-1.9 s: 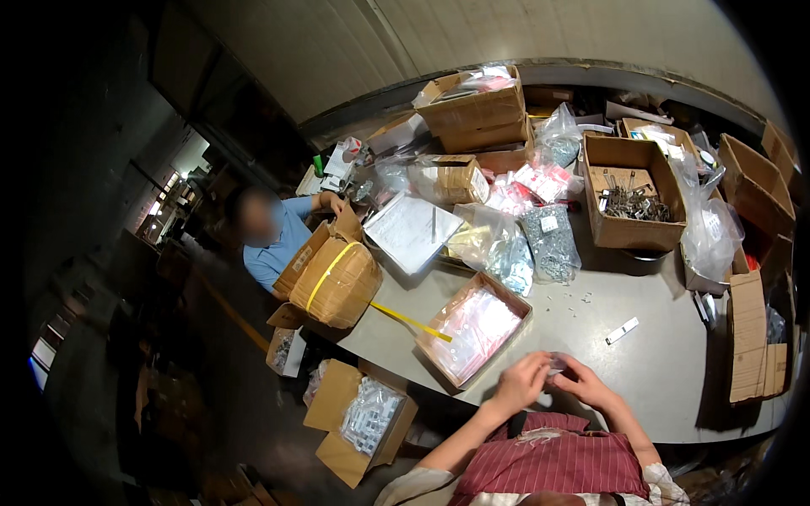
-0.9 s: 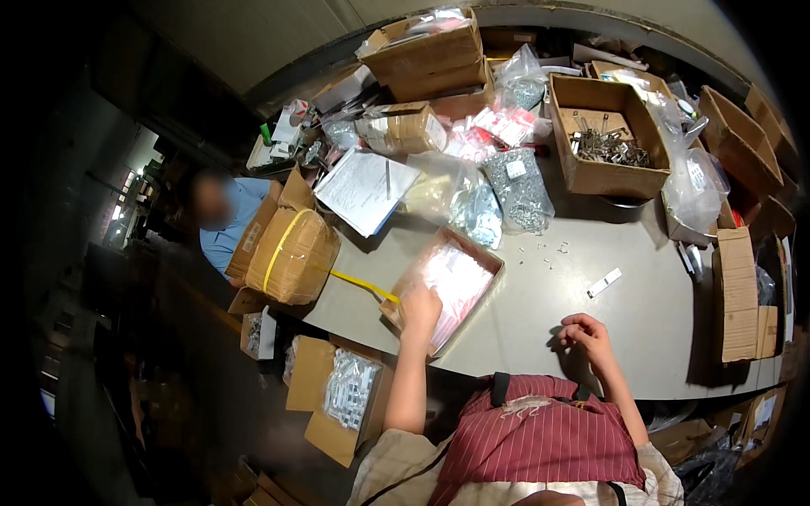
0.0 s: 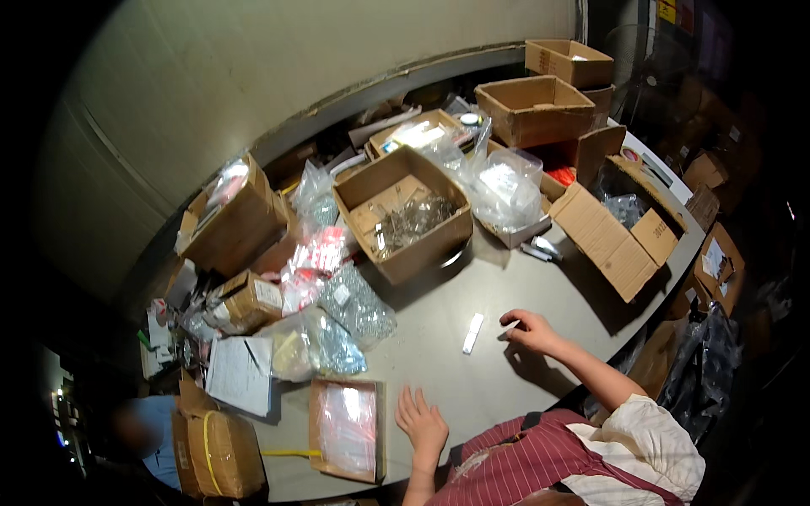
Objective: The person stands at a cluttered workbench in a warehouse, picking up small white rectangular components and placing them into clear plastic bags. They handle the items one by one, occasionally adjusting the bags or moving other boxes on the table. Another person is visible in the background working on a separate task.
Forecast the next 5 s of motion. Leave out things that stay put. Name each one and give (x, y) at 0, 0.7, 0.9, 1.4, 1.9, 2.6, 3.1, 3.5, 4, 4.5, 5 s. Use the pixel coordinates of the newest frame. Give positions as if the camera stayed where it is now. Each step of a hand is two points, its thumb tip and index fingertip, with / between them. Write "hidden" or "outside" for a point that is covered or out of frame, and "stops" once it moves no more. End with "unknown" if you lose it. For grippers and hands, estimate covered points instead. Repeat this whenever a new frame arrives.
white rectangular component: (472, 333) (472, 333) (472, 333) (472, 333) (472, 333) (472, 333) (472, 333) (472, 333) (474, 338) (480, 367) (472, 373)
white rectangular component: hidden hidden (538, 257) (516, 349) (526, 355) (510, 345) (531, 345) (513, 353) (487, 340) (487, 370) (478, 378)
white rectangular component: (534, 252) (532, 256) (532, 257) (521, 345) (531, 347) (526, 337) (518, 321) (530, 306) stops
white and silver rectangular component: (545, 247) (545, 247) (543, 252) (527, 341) (547, 299) (553, 295) stops
left hand: (436, 409)/(419, 392) (427, 412)/(404, 401) (422, 411)/(404, 402) (511, 352)/(493, 336) (514, 355)/(502, 348) (492, 364)/(483, 348) (525, 357)/(519, 350) (514, 363)/(505, 354) (485, 355)/(473, 338) (482, 383)/(469, 359) (397, 416)/(382, 401)
right hand: (508, 335)/(503, 324) (536, 259)/(532, 238) (540, 270)/(544, 258) (525, 355)/(518, 336) (549, 306)/(539, 282) (531, 346)/(520, 333) (536, 327)/(520, 315) (525, 336)/(511, 323) (493, 332)/(476, 324) (494, 363)/(476, 352) (499, 372)/(478, 357)

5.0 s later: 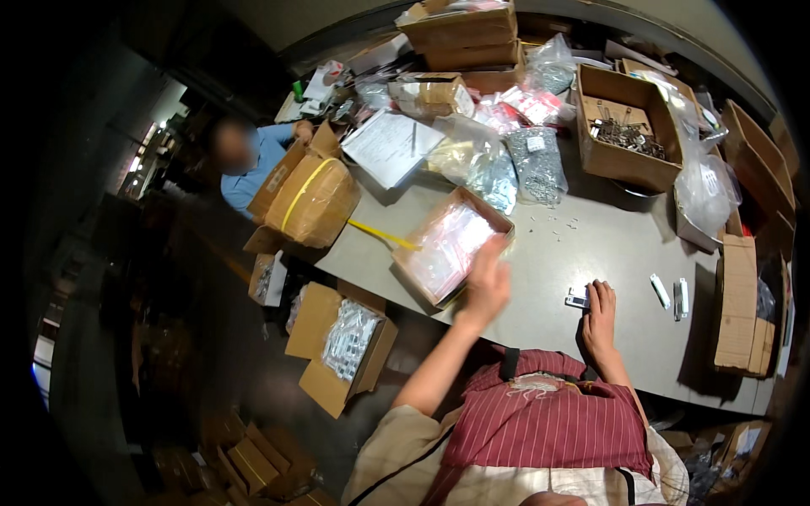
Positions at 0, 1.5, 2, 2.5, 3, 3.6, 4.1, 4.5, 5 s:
small clear plastic bag: hidden (522, 305) (527, 316) (531, 303) (525, 299) (531, 302) (526, 289) stops
left hand: (503, 268)/(505, 246) (519, 293)/(521, 277) (521, 283)/(521, 280) (522, 286)/(518, 283) (530, 299)/(525, 284) (523, 306)/(531, 289) (527, 289)/(530, 282) stops
right hand: (593, 315)/(592, 286) (527, 306)/(527, 301) (535, 305)/(534, 302) (539, 301)/(539, 288) (539, 315)/(534, 293) (535, 333)/(521, 314) (583, 231)/(576, 214) (571, 260)/(566, 251) (576, 264)/(566, 249)

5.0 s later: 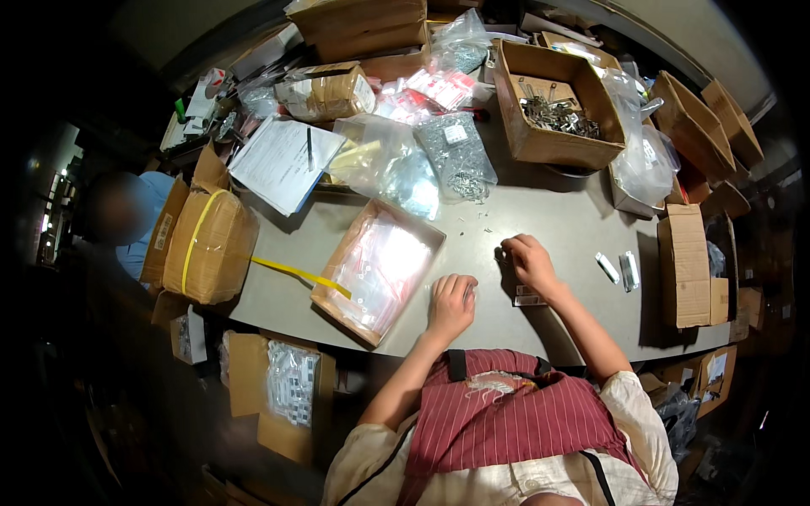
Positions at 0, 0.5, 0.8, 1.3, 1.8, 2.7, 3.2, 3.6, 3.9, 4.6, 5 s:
white rectangular component: (526, 291) (526, 291) (526, 291) (526, 291) (526, 291) (526, 291) (526, 291) (523, 295) (507, 294) (514, 299) (523, 302)
white rectangular component: (529, 301) (529, 301) (529, 301) (529, 301) (529, 301) (529, 301) (529, 301) (520, 305) (502, 300) (507, 304) (510, 317)
small clear plastic bag: (468, 292) (467, 293) (466, 293) (467, 292) (466, 294) (465, 295) (463, 292) (463, 295) (472, 298) (485, 300) (482, 303)
left hand: (470, 293)/(472, 285) (469, 292)/(472, 284) (468, 293)/(471, 284) (470, 291)/(472, 284) (468, 291)/(471, 282) (472, 292)/(471, 284) (469, 293)/(469, 285) (470, 292)/(469, 283) (481, 300)/(478, 287) (503, 299)/(503, 288) (503, 303)/(504, 289)
right hand: (516, 258)/(504, 245) (510, 270)/(503, 256) (511, 275)/(504, 266) (518, 275)/(514, 266) (505, 276)/(508, 265) (503, 280)/(510, 267) (508, 280)/(505, 261) (529, 316)/(533, 294) (511, 306)/(515, 292) (514, 311)/(515, 299) (516, 310)/(516, 304)

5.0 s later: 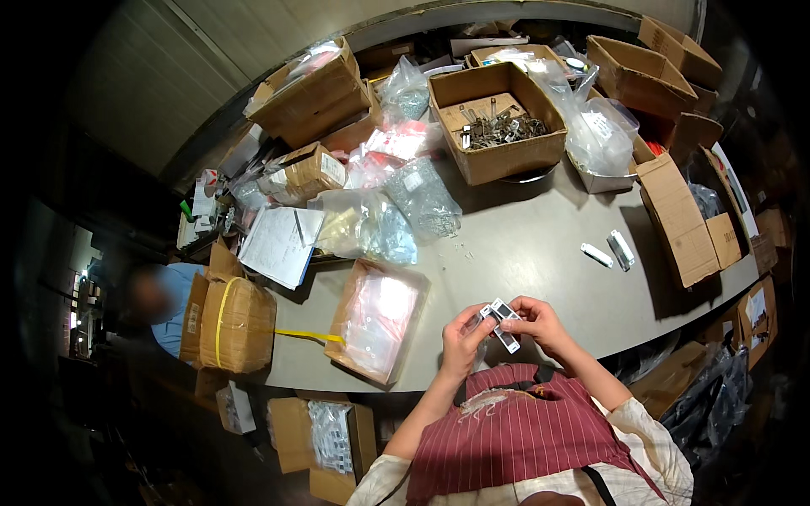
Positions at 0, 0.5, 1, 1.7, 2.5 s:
white rectangular component: (508, 315) (506, 321) (505, 320) (500, 329) (487, 321)
white rectangular component: (500, 331) (496, 332) (496, 333) (492, 340) (477, 331)
small clear plastic bag: (472, 325) (471, 327) (470, 324) (468, 335) (454, 329)
left hand: (490, 321)/(491, 308) (490, 323)/(488, 309) (488, 321)/(485, 310) (486, 328)/(481, 320) (468, 322)/(467, 315)
right hand: (504, 324)/(505, 318) (501, 328)/(501, 334) (501, 329)/(498, 333) (492, 341)/(489, 340) (489, 333)/(487, 330)

